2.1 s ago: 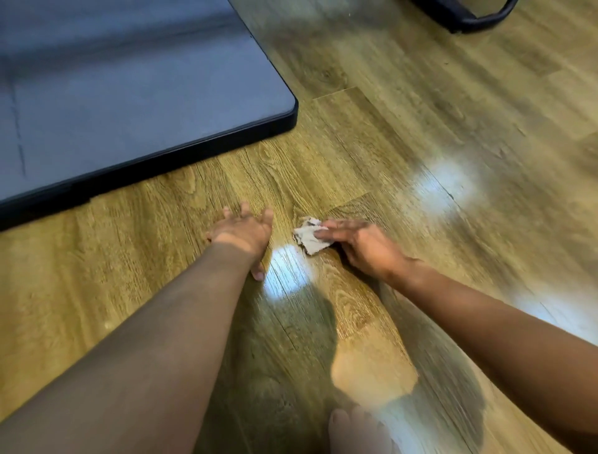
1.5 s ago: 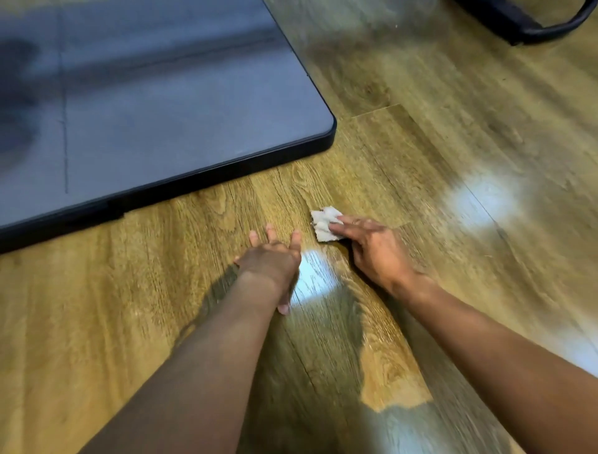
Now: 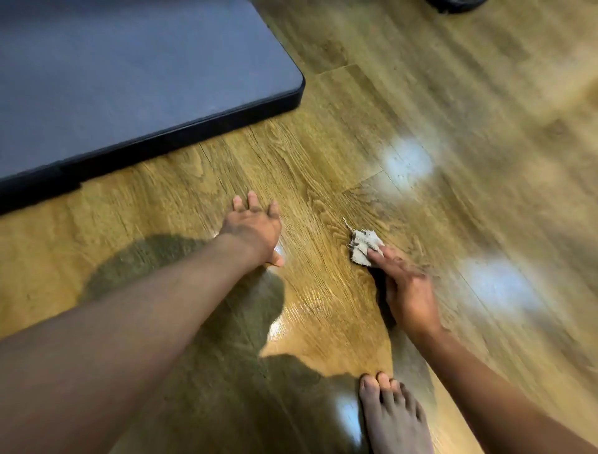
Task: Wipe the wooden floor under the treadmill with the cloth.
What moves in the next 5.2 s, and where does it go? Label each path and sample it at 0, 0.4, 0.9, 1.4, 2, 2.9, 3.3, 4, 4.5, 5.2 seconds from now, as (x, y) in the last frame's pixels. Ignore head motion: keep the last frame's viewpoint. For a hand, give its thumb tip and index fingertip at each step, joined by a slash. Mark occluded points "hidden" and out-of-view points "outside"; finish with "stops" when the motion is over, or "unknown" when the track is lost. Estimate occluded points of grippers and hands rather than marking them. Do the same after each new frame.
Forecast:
small white cloth: (366, 247) (360, 216) (323, 151) (308, 125) (395, 246) (367, 242) (356, 230) (328, 186) (305, 169) (279, 134)
left hand: (282, 259)/(272, 193) (280, 262)/(272, 194) (284, 260)/(277, 181) (281, 257)/(276, 179) (285, 262)/(275, 185) (267, 262)/(270, 195) (269, 259)/(270, 193) (271, 254)/(271, 188) stops
right hand: (387, 272)/(372, 251) (384, 248)/(370, 228) (340, 167)/(326, 149) (329, 146)/(315, 130) (413, 267)/(397, 252) (375, 263)/(363, 236) (372, 248)/(354, 225) (341, 207)/(325, 189) (321, 181)/(303, 166) (287, 160)/(273, 142)

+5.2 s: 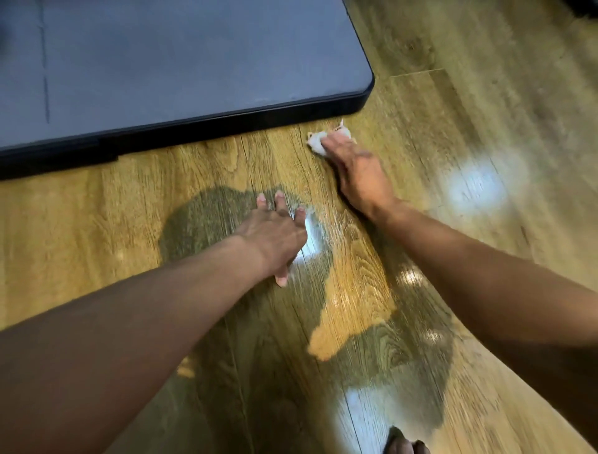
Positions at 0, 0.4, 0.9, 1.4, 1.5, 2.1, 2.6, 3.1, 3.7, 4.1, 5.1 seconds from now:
small white cloth: (328, 140) (330, 178) (329, 253) (318, 277) (296, 353) (269, 259) (249, 200) (254, 142) (214, 244) (219, 283) (160, 356)
left hand: (287, 274)/(302, 204) (233, 288)/(249, 205) (192, 295)/(205, 203) (180, 311)/(192, 210) (179, 311)/(192, 210) (181, 308)/(192, 210) (182, 303)/(192, 208) (183, 296)/(190, 206) (182, 298)/(172, 209) (143, 322)/(154, 232) (113, 343)/(136, 244)
right hand: (330, 172)/(319, 148) (340, 212)/(321, 185) (353, 284)/(326, 253) (336, 323)/(308, 294) (330, 369)/(290, 359) (282, 279)/(261, 256) (268, 209)/(245, 188) (268, 153)/(253, 129) (229, 267)/(212, 247) (242, 311)/(212, 287) (202, 359)/(150, 359)

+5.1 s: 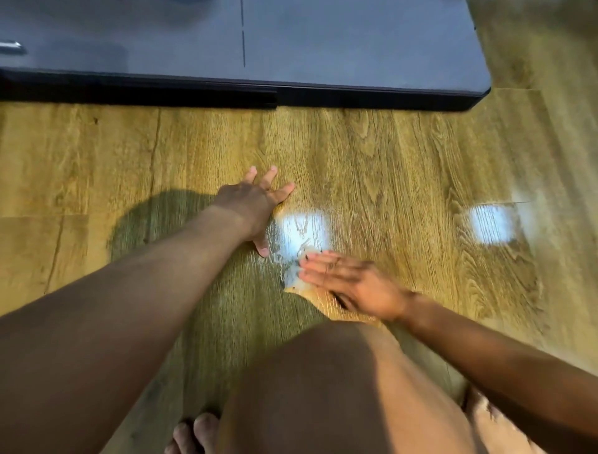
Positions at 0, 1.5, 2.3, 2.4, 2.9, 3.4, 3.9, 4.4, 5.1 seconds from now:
small white cloth: (302, 270) (294, 124) (272, 197) (257, 247) (226, 274) (209, 224) (219, 137) (196, 159) (172, 180)
left hand: (263, 253)/(293, 178) (261, 250)/(247, 163) (196, 251)/(192, 162) (197, 251)/(193, 162) (193, 251)/(193, 162) (183, 251)/(179, 173) (188, 253)/(174, 158) (133, 263)/(126, 176) (136, 267)/(118, 183)
right hand: (332, 280)/(299, 269) (299, 155)/(283, 129) (296, 223)/(267, 200) (280, 258)/(254, 241) (253, 299)/(216, 293) (267, 232)/(201, 217) (249, 173)/(208, 145) (213, 171)/(192, 159) (189, 218)/(160, 204)

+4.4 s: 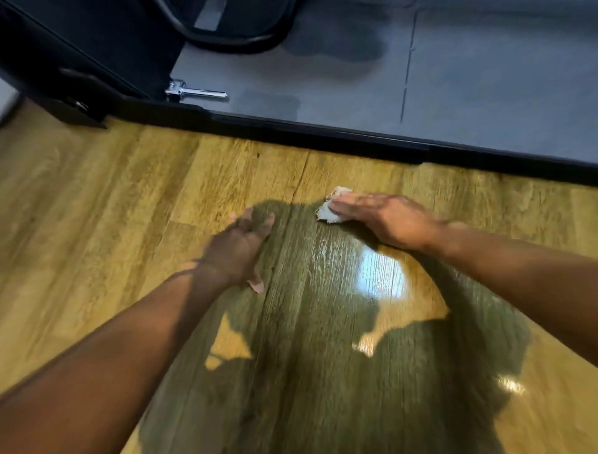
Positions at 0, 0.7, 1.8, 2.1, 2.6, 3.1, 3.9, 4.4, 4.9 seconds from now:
small white cloth: (335, 206) (309, 222) (268, 342) (249, 364) (259, 250) (276, 196) (239, 273) (222, 341) (209, 312)
left hand: (257, 287)/(271, 209) (259, 291)/(263, 214) (225, 303)/(212, 220) (225, 303)/(212, 220) (227, 302)/(212, 220) (228, 301)/(209, 219) (226, 302)/(212, 220) (164, 328)/(180, 235) (170, 323)/(179, 231)
right hand: (348, 221)/(330, 205) (314, 260)/(293, 241) (295, 358)/(262, 344) (283, 365)/(243, 367) (287, 264)/(254, 254) (307, 199)/(279, 182) (274, 275)/(236, 266) (262, 349)/(221, 339) (243, 320)/(205, 304)

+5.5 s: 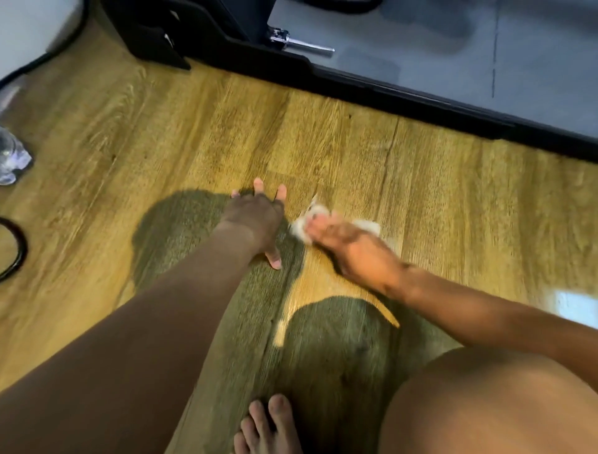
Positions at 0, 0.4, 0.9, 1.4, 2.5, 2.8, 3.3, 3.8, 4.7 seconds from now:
small white cloth: (310, 225) (330, 161) (333, 142) (311, 144) (280, 205) (251, 246) (251, 165) (274, 119) (259, 97)
left hand: (275, 260)/(279, 192) (267, 238)/(288, 165) (267, 238)/(288, 165) (268, 238)/(281, 162) (234, 239)/(245, 169) (197, 241)/(210, 165) (200, 241)/(205, 159) stops
right hand: (337, 257)/(302, 233) (340, 194)/(323, 167) (342, 166)/(330, 141) (331, 156)/(313, 137) (311, 231)/(278, 205) (290, 242)/(248, 229) (280, 182)/(247, 163) (294, 150)/(268, 123) (280, 124)/(252, 96)

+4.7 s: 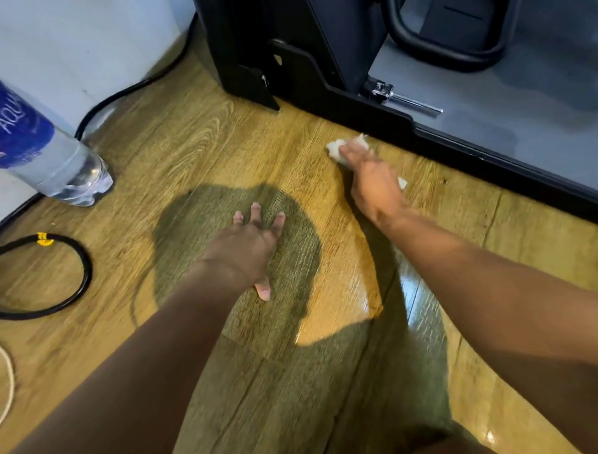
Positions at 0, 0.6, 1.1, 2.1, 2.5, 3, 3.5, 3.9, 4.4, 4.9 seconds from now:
small white cloth: (348, 150) (267, 257) (231, 338) (254, 192) (264, 171) (237, 206) (203, 267) (193, 307) (215, 172) (229, 126)
left hand: (265, 296)/(281, 208) (208, 307)/(218, 219) (209, 310)/(217, 219) (211, 307)/(218, 216) (212, 305)/(216, 214) (157, 318)/(162, 228) (158, 317)/(164, 228) (156, 319)/(158, 227) (164, 319)/(159, 224) (163, 315)/(162, 220)
right hand: (365, 180)/(341, 147) (295, 278)/(265, 258) (272, 339)/(233, 328) (287, 192)/(260, 175) (294, 181)/(266, 161) (268, 215)/(235, 201) (245, 269)/(202, 252) (232, 290)/(187, 284) (246, 179)/(212, 165) (254, 133)/(229, 118)

